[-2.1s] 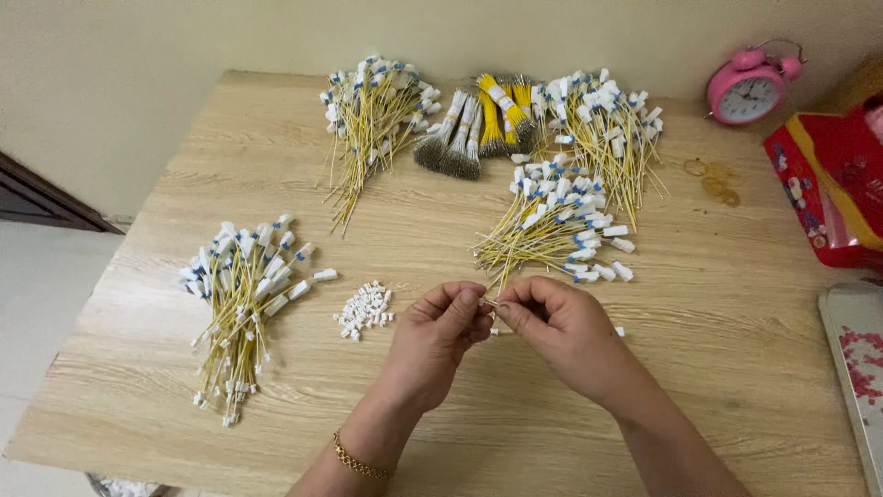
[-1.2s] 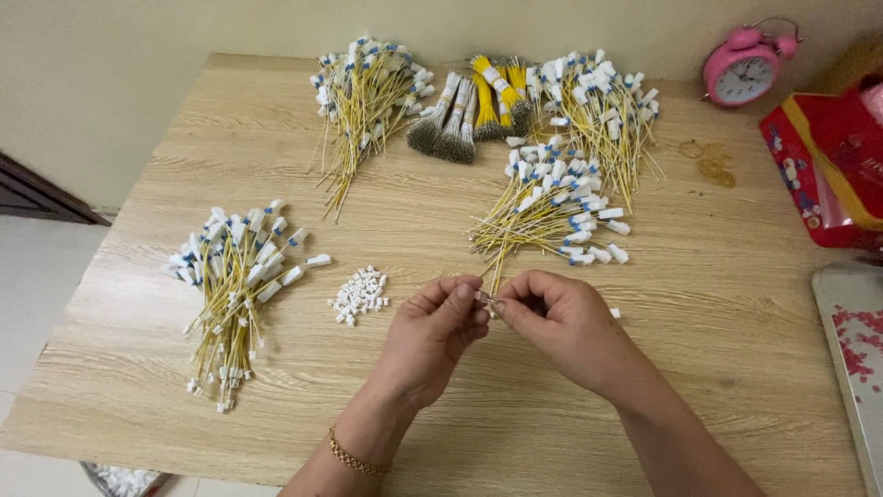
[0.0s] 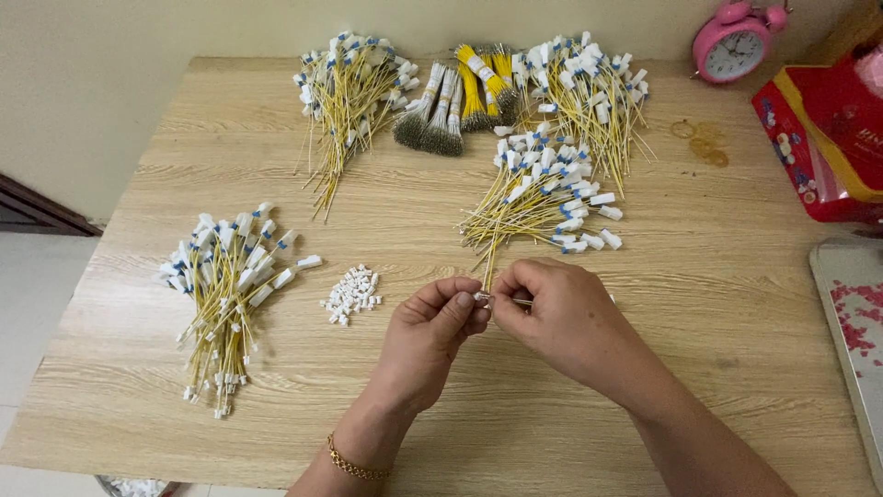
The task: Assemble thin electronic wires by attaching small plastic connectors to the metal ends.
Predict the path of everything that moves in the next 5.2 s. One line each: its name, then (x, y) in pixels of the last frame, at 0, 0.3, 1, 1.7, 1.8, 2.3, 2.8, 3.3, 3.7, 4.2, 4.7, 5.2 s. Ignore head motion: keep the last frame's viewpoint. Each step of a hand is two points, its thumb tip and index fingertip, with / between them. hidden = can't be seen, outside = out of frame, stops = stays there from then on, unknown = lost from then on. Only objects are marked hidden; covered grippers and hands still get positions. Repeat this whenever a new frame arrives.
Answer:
yellow wire with white plug: (521, 301) (522, 300) (521, 300) (522, 303) (519, 307) (550, 336) (535, 368) stops
yellow wire with white plug: hidden hidden hidden hidden hidden hidden (551, 240) (530, 278) (500, 273) (489, 273) (491, 280) (522, 280)
small white plastic connector: (480, 297) (484, 297) (485, 298) (486, 301) (486, 310) (486, 354) (486, 394) stops
left hand: (467, 294)/(475, 286) (470, 299)/(481, 290) (474, 302)/(481, 293) (476, 303)/(485, 296) (475, 307)/(486, 301) (514, 319)/(506, 298) (515, 296)/(511, 256) (457, 291)/(459, 296) (473, 282)/(479, 283) (463, 285)/(469, 273) (467, 284)/(475, 288) (361, 274)/(361, 266)
right hand: (500, 307)/(507, 313) (501, 310)/(511, 313) (504, 307)/(511, 311) (500, 310)/(500, 317) (499, 313)/(506, 320) (555, 228)/(549, 218) (558, 255)/(551, 249) (596, 289)/(585, 274) (490, 284)/(490, 283) (488, 282)/(481, 280) (492, 293)/(482, 283) (495, 289)/(493, 288)

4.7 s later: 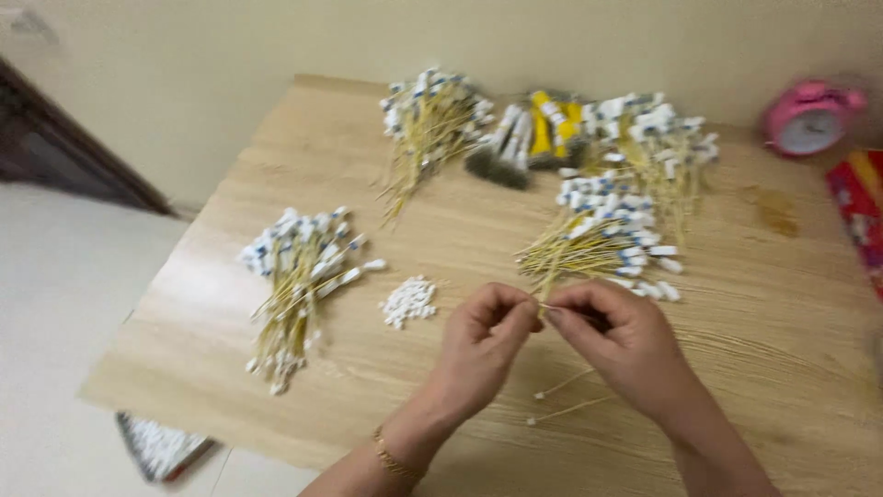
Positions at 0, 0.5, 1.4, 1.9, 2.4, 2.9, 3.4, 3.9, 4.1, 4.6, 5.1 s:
yellow wire with white plug: (557, 308) (584, 313) (590, 314) (585, 311) (593, 319) (597, 322) (596, 322) (595, 319) (595, 322) (592, 327) (575, 338)
small white plastic connector: hidden hidden (515, 290) (544, 310) (543, 310) (550, 317) (551, 320) (551, 315) (548, 310) (547, 314) (550, 347)
left hand: (533, 308)/(540, 314) (423, 285)/(423, 277) (505, 297)/(508, 279) (527, 315)/(539, 302) (527, 316)/(537, 301) (532, 325)/(540, 312) (538, 326)/(545, 315) (532, 320)/(541, 309) (531, 318)/(538, 306) (534, 321)/(540, 313) (533, 345)/(544, 342)
right hand: (557, 321)/(548, 310) (557, 318)/(554, 317) (562, 320)/(560, 326) (566, 315)/(561, 324) (564, 323)/(565, 330) (563, 329)/(570, 333) (563, 330)/(564, 336) (560, 324)/(566, 331) (562, 324)/(562, 329) (556, 326)/(556, 331) (550, 343)/(555, 353)

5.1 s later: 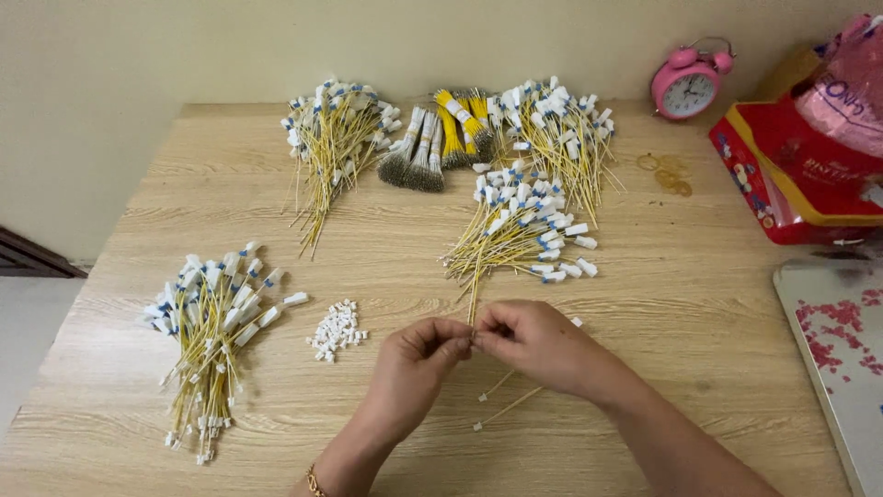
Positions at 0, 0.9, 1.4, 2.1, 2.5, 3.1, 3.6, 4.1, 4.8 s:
yellow wire with white plug: (497, 335) (509, 384) stops
yellow wire with white plug: hidden (499, 272) (478, 298) (473, 302) (465, 305) (470, 310) (480, 313) (497, 312) (507, 305)
small white plastic connector: (474, 350) (492, 405) stops
left hand: (464, 347)/(474, 343) (490, 280)/(502, 274) (506, 316)/(506, 300) (451, 314)/(456, 310) (451, 320)/(454, 315) (448, 319)/(454, 312) (451, 320)/(457, 321) (366, 302)/(351, 297) (360, 286)/(351, 290)
right hand: (479, 343)/(485, 352) (509, 264)/(508, 259) (527, 293)/(522, 286) (473, 312)/(469, 302) (476, 309)/(469, 312) (478, 318)/(473, 325) (474, 321)/(471, 327) (475, 321)/(469, 319) (490, 312)/(485, 313)

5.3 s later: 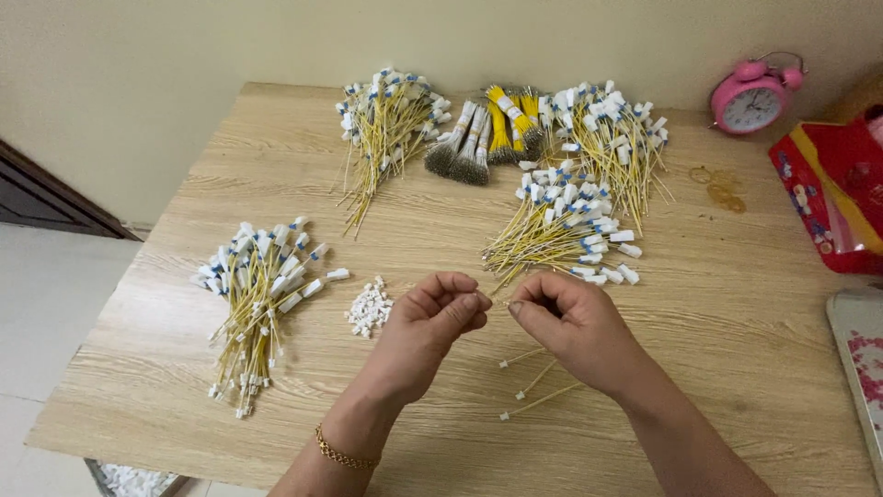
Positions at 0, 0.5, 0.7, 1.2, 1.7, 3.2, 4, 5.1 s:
yellow wire with white plug: (535, 305) (539, 317) (540, 318) (541, 321) (541, 319) (533, 321) (528, 363) (528, 363)
small white plastic connector: hidden (486, 307) (489, 311) (492, 314) (495, 317) (499, 320) (499, 363) (499, 363)
left hand: (469, 299)/(469, 287) (478, 314)/(487, 298) (482, 317)/(491, 302) (484, 320)/(495, 306) (487, 322)/(496, 310) (495, 322)/(502, 316) (507, 339)/(511, 320) (471, 313)/(472, 312)
right hand: (516, 312)/(515, 319) (513, 320)/(513, 328) (512, 321)/(512, 328) (515, 325)/(517, 334) (519, 326)/(524, 331) (517, 327)/(512, 329) (618, 265)/(614, 263) (483, 314)/(482, 306)

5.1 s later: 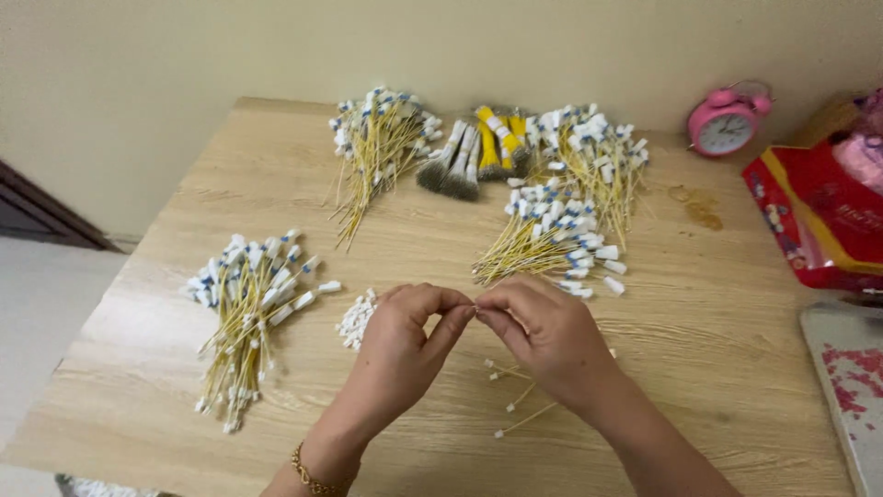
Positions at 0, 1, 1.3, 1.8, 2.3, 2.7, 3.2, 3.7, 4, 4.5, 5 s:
yellow wire with white plug: (486, 309) (504, 321) (523, 311) (523, 314) (529, 315) (526, 323) (523, 319) (529, 320) (533, 322) (532, 325) (532, 330)
small white plastic connector: hidden hidden hidden hidden hidden hidden (467, 314) (471, 314) (474, 314) (480, 323) (485, 329)
left hand: (470, 316)/(471, 315) (464, 322)/(467, 327) (361, 262)/(363, 260) (383, 277)/(374, 288) (428, 302)/(442, 286) (476, 328)/(480, 316) (471, 323)/(477, 304) (481, 328)/(490, 313) (465, 320)/(469, 308) (471, 324)/(478, 307) (477, 329)/(482, 300)
right hand: (482, 317)/(481, 309) (494, 331)/(487, 326) (499, 314)/(494, 319) (501, 320)/(498, 322) (505, 324)/(501, 324) (504, 328)/(502, 335) (507, 324)/(503, 329) (510, 323)/(503, 325) (510, 326)/(506, 333) (506, 336)/(503, 338) (510, 342)/(515, 347)

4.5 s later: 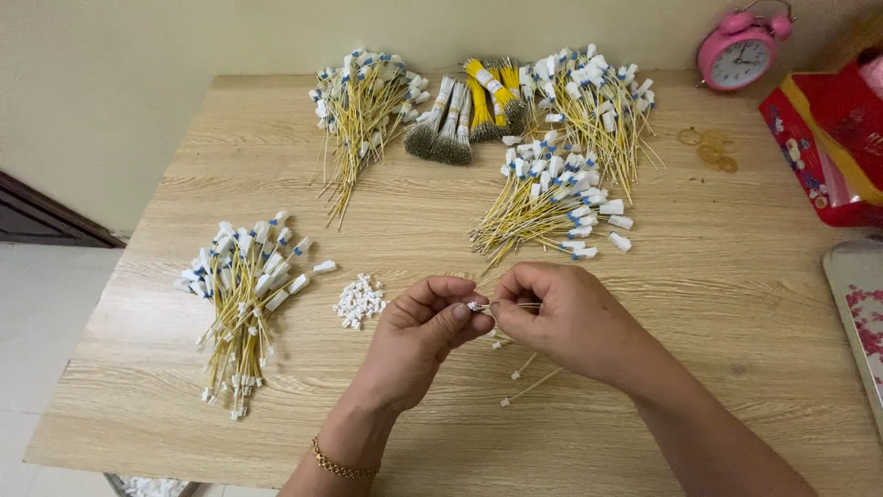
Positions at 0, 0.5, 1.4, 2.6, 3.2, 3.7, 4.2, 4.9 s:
yellow wire with white plug: (526, 304) (525, 309) (528, 302) (528, 307) (529, 305) (541, 329) stops
yellow wire with white plug: hidden hidden hidden hidden hidden (604, 234) (637, 194) (515, 272)
small white plastic connector: (473, 305) (478, 310) (482, 309) (487, 308) (491, 315) stops
left hand: (463, 307)/(470, 289) (470, 312)/(473, 282) (473, 315)/(478, 285) (482, 311)/(489, 302) (495, 308)/(501, 303) (485, 324)/(494, 309) (489, 309)/(494, 287) (498, 295)/(498, 299)
right hand: (500, 317)/(497, 320) (504, 323)/(510, 328) (504, 315)/(505, 317) (513, 313)/(513, 318) (516, 310)/(514, 317) (609, 243)/(617, 232) (653, 196)/(655, 190) (546, 276)/(539, 267)

